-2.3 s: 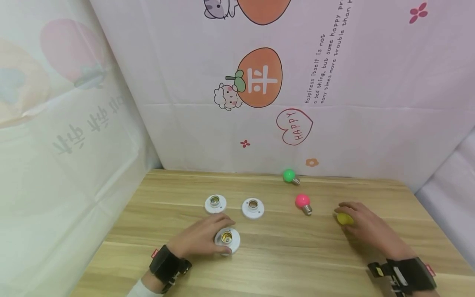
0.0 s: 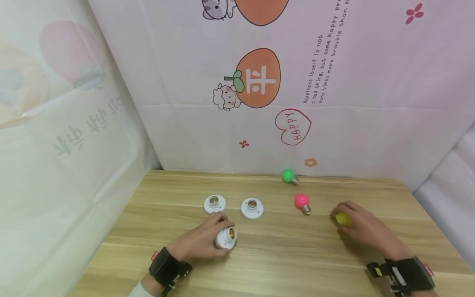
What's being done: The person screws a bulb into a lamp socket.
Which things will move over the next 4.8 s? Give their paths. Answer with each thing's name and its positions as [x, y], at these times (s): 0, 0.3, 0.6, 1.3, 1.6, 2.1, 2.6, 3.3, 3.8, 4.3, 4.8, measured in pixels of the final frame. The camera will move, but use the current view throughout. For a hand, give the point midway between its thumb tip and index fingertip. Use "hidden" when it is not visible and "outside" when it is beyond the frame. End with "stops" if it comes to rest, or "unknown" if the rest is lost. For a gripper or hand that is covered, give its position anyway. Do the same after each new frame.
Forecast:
yellow light bulb: [343, 218] [342, 218] [340, 216] [330, 217] [327, 217] [321, 218] [314, 219] [302, 215] [297, 217] [292, 219] [289, 221]
white lamp socket: [226, 238] [226, 236] [226, 235] [228, 234] [231, 232] [236, 231] [239, 228] [246, 225] [250, 225] [255, 224] [258, 225]
left hand: [236, 239] [237, 239] [238, 240] [239, 240] [242, 237] [249, 234] [250, 234] [257, 230] [261, 230] [266, 229] [269, 230]
right hand: [342, 221] [342, 220] [340, 218] [332, 219] [329, 219] [322, 220] [315, 220] [303, 217] [298, 220] [294, 221] [290, 223]

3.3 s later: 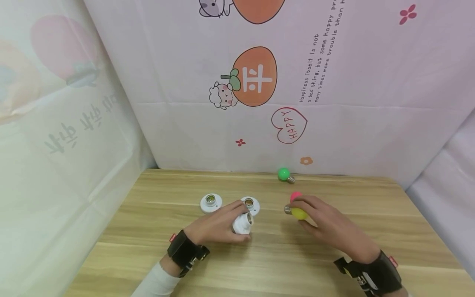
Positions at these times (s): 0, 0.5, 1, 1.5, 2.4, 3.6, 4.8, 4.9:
yellow light bulb: [298, 213] [293, 215] [289, 217] [285, 218] [280, 221] stops
white lamp socket: [243, 224] [247, 224] [252, 223] [255, 223] stops
left hand: [254, 228] [258, 228] [263, 227] [266, 228] [271, 229] stops
right hand: [299, 215] [295, 217] [291, 219] [286, 221] [282, 226] stops

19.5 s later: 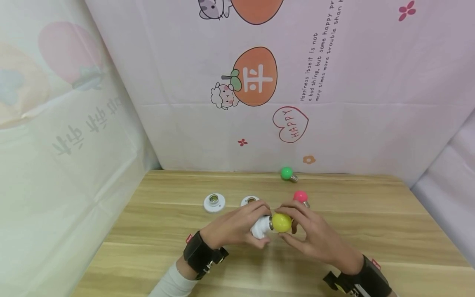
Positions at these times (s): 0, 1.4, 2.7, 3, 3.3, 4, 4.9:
yellow light bulb: [281, 222] [281, 223] [281, 223] [282, 223] [282, 224] [284, 222] [298, 226]
white lamp socket: [260, 227] [260, 227] [261, 228] [262, 229] [262, 228] [265, 229] [290, 233]
right hand: [282, 225] [281, 226] [280, 225] [281, 226] [281, 226] [282, 224] [299, 228]

